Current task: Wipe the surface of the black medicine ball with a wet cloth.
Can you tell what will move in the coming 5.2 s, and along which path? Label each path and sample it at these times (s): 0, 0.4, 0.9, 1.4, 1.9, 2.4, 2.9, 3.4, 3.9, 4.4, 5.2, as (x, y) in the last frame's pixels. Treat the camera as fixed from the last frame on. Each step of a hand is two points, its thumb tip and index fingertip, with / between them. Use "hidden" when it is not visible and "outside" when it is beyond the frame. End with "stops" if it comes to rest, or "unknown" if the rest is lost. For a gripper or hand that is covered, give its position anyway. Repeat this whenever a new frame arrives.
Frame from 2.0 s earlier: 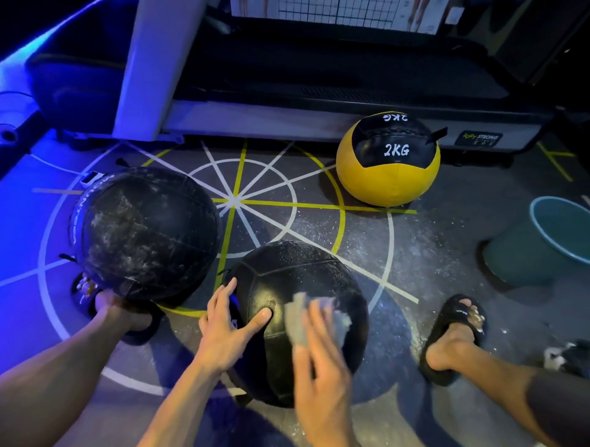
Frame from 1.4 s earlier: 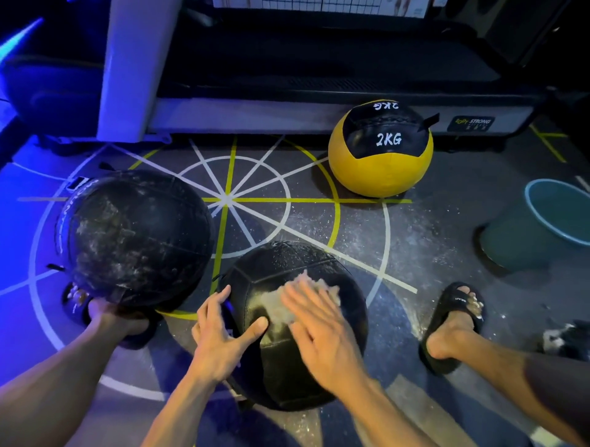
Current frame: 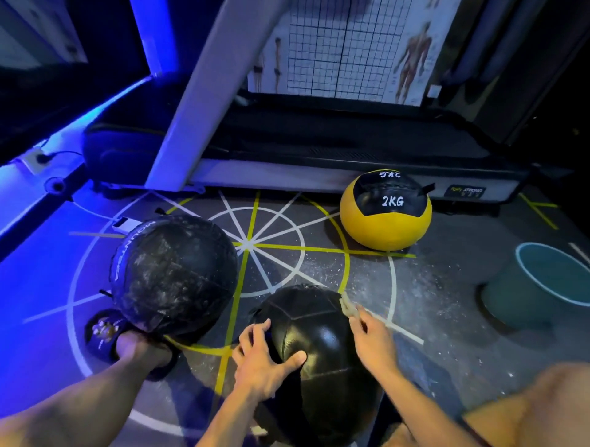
black 3KG medicine ball: (312, 367) (315, 377) (322, 365) (321, 362) (325, 366) (334, 373) (353, 345) (336, 280) (321, 288) (317, 291) (317, 277)
small grey cloth: (348, 306) (358, 324) (332, 301) (316, 299) (319, 295) (351, 304) (366, 294) (370, 267) (327, 254) (308, 239) (336, 228)
left hand: (305, 352)/(269, 320) (307, 334)/(285, 314) (310, 356)/(288, 330) (322, 355)/(301, 329) (314, 348)/(306, 326) (293, 337)/(288, 323) (330, 304)/(315, 303) (336, 267)/(322, 267) (322, 287)/(326, 281) (314, 287)/(320, 274) (317, 234)/(321, 233)
right hand: (353, 317)/(349, 309) (360, 338)/(362, 317) (336, 309)/(325, 305) (326, 304)/(314, 297) (321, 303)/(309, 299) (361, 313)/(362, 326) (376, 300)/(388, 309) (376, 278)/(367, 275) (337, 262)/(324, 251) (312, 245)/(300, 242) (344, 233)/(335, 227)

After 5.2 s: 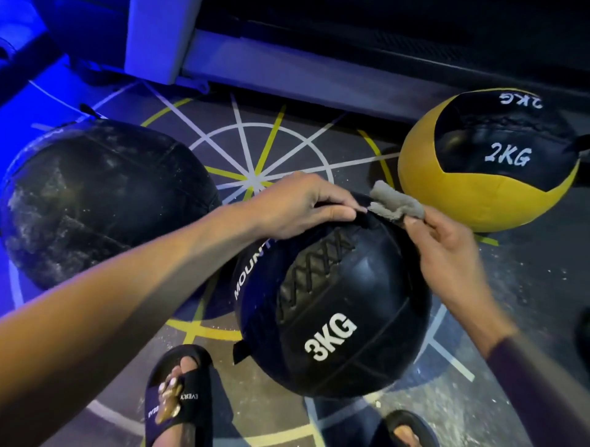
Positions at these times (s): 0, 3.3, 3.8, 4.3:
black 3KG medicine ball: (332, 295) hidden hidden (351, 325)
small grey cloth: (395, 203) (290, 240) (321, 223) (363, 202)
right hand: (408, 216)/(392, 198) (297, 240)/(287, 249) unknown

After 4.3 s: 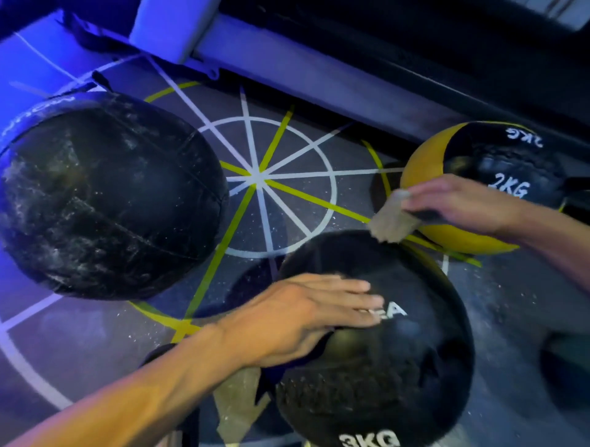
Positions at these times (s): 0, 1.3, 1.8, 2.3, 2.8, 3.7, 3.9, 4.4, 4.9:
black 3KG medicine ball: (373, 341) (348, 255) (345, 263) (344, 285) (344, 292) (340, 298) (337, 299) (324, 303) (309, 274)
small grey cloth: (395, 218) (433, 321) (399, 252) (401, 272) (385, 260) (391, 258) (418, 298) (388, 283) (399, 301)
left hand: (352, 318)/(385, 314) (383, 190)/(361, 168) (356, 215)/(348, 180) (342, 241)/(315, 203) (360, 255)/(353, 212) (349, 272)/(346, 223) (348, 244)/(340, 215) (338, 249)/(338, 220) (362, 198)/(349, 184)
right hand: (393, 211)/(390, 219) (445, 317)/(438, 308) (397, 268)/(394, 249) (399, 289)/(400, 265) (385, 275)/(377, 264) (388, 276)/(382, 260) (418, 304)/(415, 289) (385, 300)/(374, 285) (389, 314)/(393, 293)

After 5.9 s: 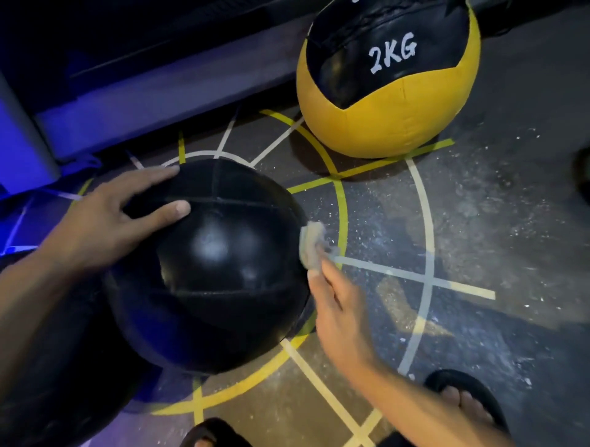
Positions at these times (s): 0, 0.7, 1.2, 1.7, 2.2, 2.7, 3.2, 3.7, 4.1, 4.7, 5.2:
black 3KG medicine ball: (210, 265) (215, 247) (212, 231) (222, 204) (234, 195) (261, 179) (277, 176) (278, 177) (277, 175) (196, 232) (190, 202)
small grey cloth: (314, 246) (282, 202) (346, 210) (287, 258) (327, 191) (364, 187) (320, 258) (306, 253) (319, 258) (279, 206) (266, 150)
left hand: (188, 207)/(180, 164) (222, 160)/(215, 139) (156, 203)/(145, 167) (186, 138)/(167, 124) (214, 114)/(185, 112) (266, 68)/(237, 70) (253, 145)/(235, 104) (258, 150)/(236, 107) (235, 196)/(232, 192) (190, 132)/(184, 131) (152, 165)/(146, 129)
right hand: (314, 272)/(306, 244) (288, 231)/(274, 199) (346, 212)/(340, 193) (284, 279)/(283, 245) (321, 211)/(323, 185) (368, 192)/(359, 183) (314, 267)/(313, 260) (302, 270)/(292, 263) (316, 276)/(305, 261) (283, 222)/(277, 208) (257, 126)/(249, 125)

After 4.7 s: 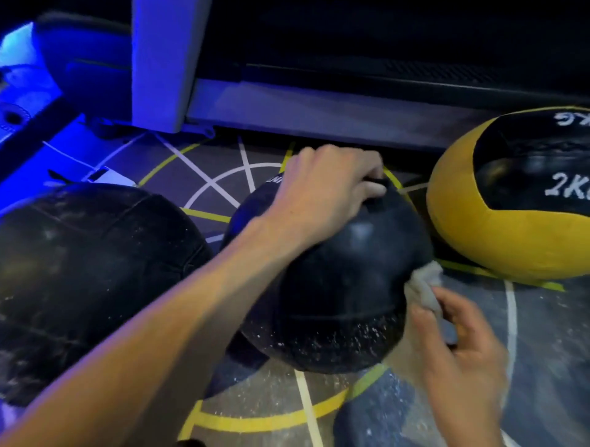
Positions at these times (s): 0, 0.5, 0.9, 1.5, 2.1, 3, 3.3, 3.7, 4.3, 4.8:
black 3KG medicine ball: (327, 269) (322, 232) (330, 234) (338, 237) (349, 232) (348, 234) (352, 233) (352, 232) (366, 226) (366, 215)
small grey cloth: (424, 290) (425, 225) (384, 241) (424, 208) (351, 245) (334, 184) (305, 262) (308, 247) (466, 207) (480, 232)
left hand: (384, 180)/(371, 174) (315, 185)/(318, 148) (328, 188)/(323, 149) (317, 184)/(312, 158) (335, 158)/(337, 143) (319, 174)/(322, 157) (300, 158)/(313, 159) (305, 152)/(321, 155) (292, 188)/(298, 206) (306, 179)/(305, 181)
right hand: (416, 306)/(425, 292) (428, 198)/(423, 195) (386, 257)/(377, 241) (417, 231)/(414, 212) (340, 276)/(315, 256) (342, 173)/(326, 156) (316, 308)/(294, 300) (303, 302)/(291, 299) (472, 220)/(460, 212) (481, 229)/(471, 228)

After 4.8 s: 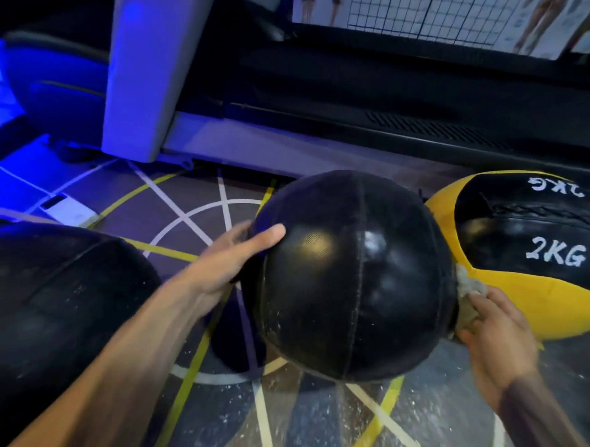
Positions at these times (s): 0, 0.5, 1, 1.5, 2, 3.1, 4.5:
black 3KG medicine ball: (350, 276) (325, 259) (327, 250) (319, 255) (318, 251) (311, 249) (307, 224)
small grey cloth: (468, 299) (422, 243) (310, 309) (296, 317) (417, 249) (352, 384) (320, 292)
left hand: (287, 236)/(286, 234) (286, 205)/(281, 186) (290, 195)/(284, 178) (269, 208)/(268, 186) (310, 231)/(312, 185) (310, 245)/(306, 188) (328, 193)/(315, 152)
right hand: (469, 294)/(460, 295) (429, 255)/(421, 248) (323, 366)/(287, 342) (311, 369)/(282, 360) (414, 252)/(411, 237) (361, 370)/(364, 367) (308, 300)/(309, 300)

